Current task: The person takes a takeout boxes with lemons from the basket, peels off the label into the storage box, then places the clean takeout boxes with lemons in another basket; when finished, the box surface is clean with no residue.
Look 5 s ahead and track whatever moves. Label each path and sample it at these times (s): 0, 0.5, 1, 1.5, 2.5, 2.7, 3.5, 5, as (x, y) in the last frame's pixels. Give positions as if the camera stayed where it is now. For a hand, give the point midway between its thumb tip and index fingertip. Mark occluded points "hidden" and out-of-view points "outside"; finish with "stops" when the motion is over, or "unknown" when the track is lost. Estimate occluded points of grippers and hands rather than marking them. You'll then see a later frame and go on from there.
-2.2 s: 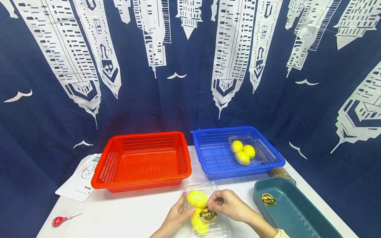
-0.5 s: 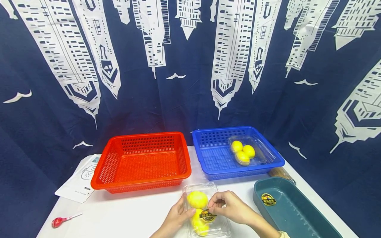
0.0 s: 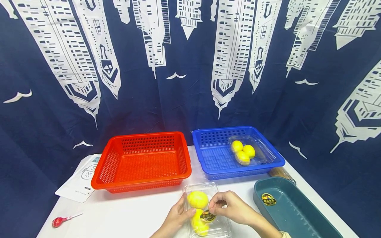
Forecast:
black and yellow label sticker: (208, 216) (208, 216) (209, 216) (209, 216) (212, 217) (212, 217) (241, 202) (278, 213)
right hand: (215, 211) (215, 212) (217, 212) (217, 212) (218, 210) (218, 211) (247, 198) (278, 208)

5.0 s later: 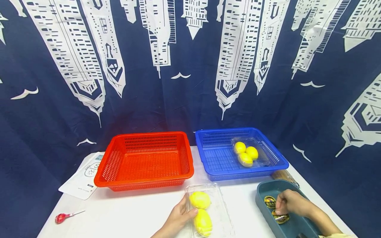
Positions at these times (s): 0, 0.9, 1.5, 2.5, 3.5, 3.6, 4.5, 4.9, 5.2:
right hand: (281, 211) (279, 214) (278, 212) (268, 198) (234, 206) (231, 204) (222, 207) stops

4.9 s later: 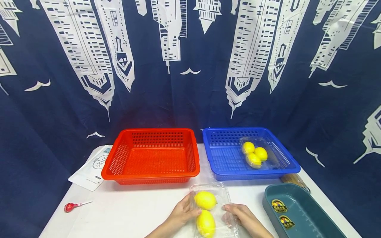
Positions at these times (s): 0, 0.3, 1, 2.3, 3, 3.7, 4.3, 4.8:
clear plastic box with two lemons: (214, 212) (214, 212) (214, 212) (214, 212) (216, 212) (217, 213) (218, 213) (224, 217)
left hand: (201, 199) (201, 199) (198, 191) (219, 164) (222, 162) unknown
right hand: (229, 209) (229, 209) (229, 209) (229, 209) (229, 209) (231, 208) (232, 210) (239, 213)

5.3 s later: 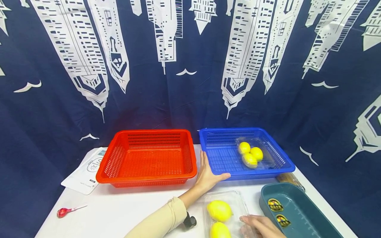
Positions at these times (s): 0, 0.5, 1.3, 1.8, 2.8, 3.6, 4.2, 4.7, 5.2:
clear plastic box with two lemons: (229, 223) (237, 217) (244, 191) (243, 161) (227, 145) (224, 153) stops
right hand: (247, 219) (255, 213) (259, 182) (258, 154) (240, 139) (240, 147) (236, 152) stops

